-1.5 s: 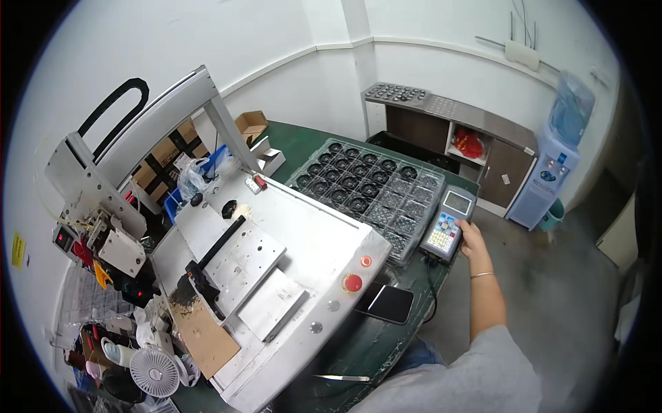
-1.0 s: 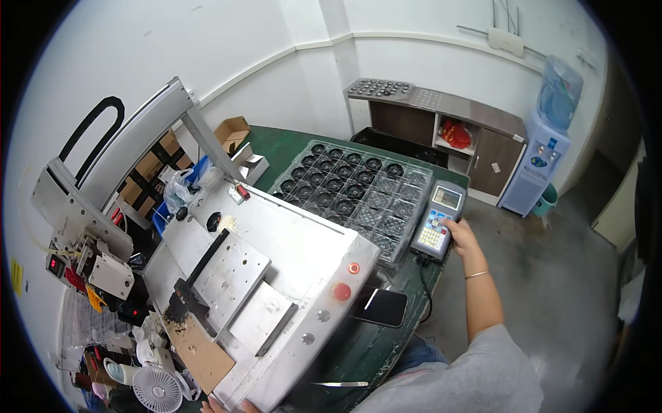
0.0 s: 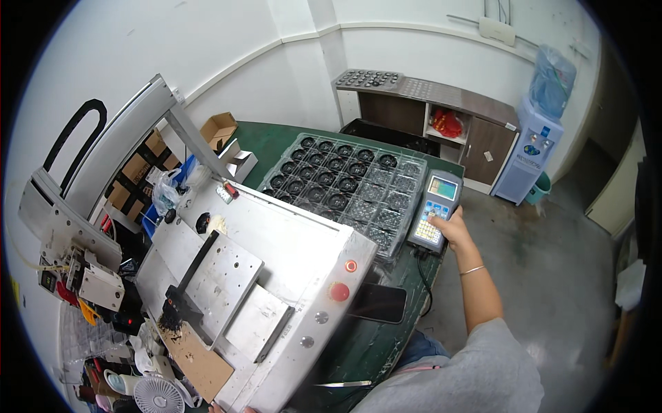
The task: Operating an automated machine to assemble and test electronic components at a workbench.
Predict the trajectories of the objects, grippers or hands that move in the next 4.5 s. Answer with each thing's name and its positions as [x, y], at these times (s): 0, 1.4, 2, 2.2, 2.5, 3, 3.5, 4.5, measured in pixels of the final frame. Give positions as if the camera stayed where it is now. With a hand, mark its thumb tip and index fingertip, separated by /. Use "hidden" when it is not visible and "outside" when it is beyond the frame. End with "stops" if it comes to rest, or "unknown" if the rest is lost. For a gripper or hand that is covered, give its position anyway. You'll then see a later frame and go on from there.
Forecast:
stained brown cardboard sheet: [194, 359] [194, 359] [194, 359] [194, 359] [194, 359] [194, 359] [195, 347] [176, 346]
left hand: [250, 405]/[213, 404] [249, 406]/[215, 405] [249, 408]/[218, 406] [250, 412]/[224, 412] [224, 349]/[186, 335] [198, 308]/[166, 296] [208, 327]/[168, 319] [185, 328]/[156, 325]
right hand: [429, 218]/[447, 203] [432, 214]/[450, 202] [444, 206]/[443, 201] [446, 201]/[463, 176] [351, 341]/[327, 334] [338, 332]/[322, 322] stops

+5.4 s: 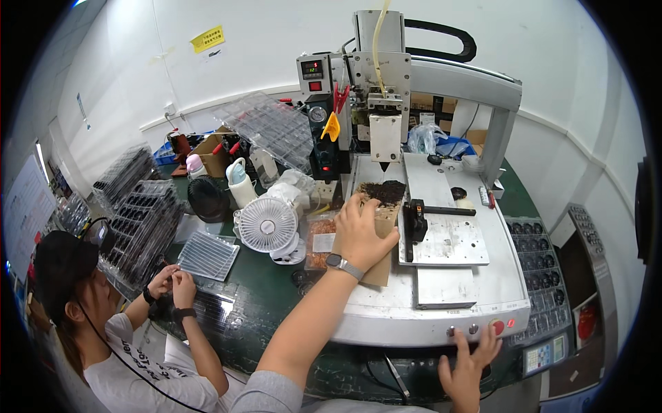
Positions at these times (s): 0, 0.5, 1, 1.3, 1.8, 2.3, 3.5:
stained brown cardboard sheet: [376, 229] [363, 217] [358, 240] stops
stack of round black plastic parts: hidden hidden hidden hidden [520, 286] [532, 283] [552, 278]
left hand: [392, 228]/[375, 202] [380, 221]/[358, 197] [379, 240]/[366, 214] [381, 238]/[364, 216] [380, 238]/[365, 213] [380, 236]/[367, 209] [413, 255]/[415, 226]
right hand: [455, 357]/[474, 331] [497, 352]/[516, 328] [531, 295]/[530, 287] [507, 282]/[509, 276] [521, 286]/[524, 278] [532, 281]/[534, 277] [551, 282]/[554, 277]

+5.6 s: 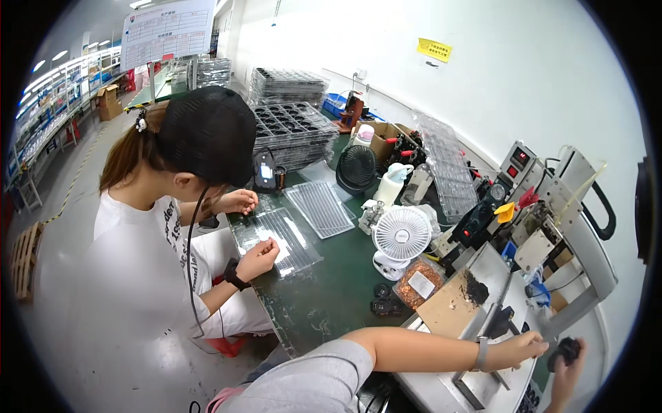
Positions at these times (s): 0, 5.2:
stack of round black plastic parts: [565, 354] [503, 357]
left hand: [544, 348]/[541, 349] [505, 370]/[519, 347]

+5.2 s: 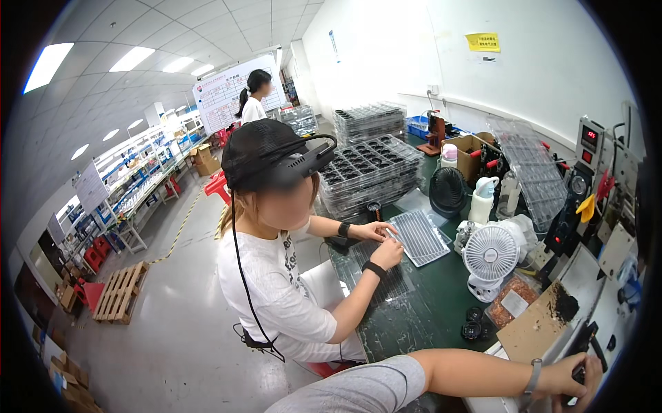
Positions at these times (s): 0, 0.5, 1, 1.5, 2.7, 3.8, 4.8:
stack of round black plastic parts: [577, 380] [577, 381] [575, 379] [573, 383] [570, 391] [568, 391] hidden
left hand: [574, 396]/[595, 366] [567, 405]/[596, 370] [566, 402]/[594, 364] [578, 394]/[592, 366] [584, 363]/[591, 359] outside/[590, 369] [565, 406]/[570, 403]

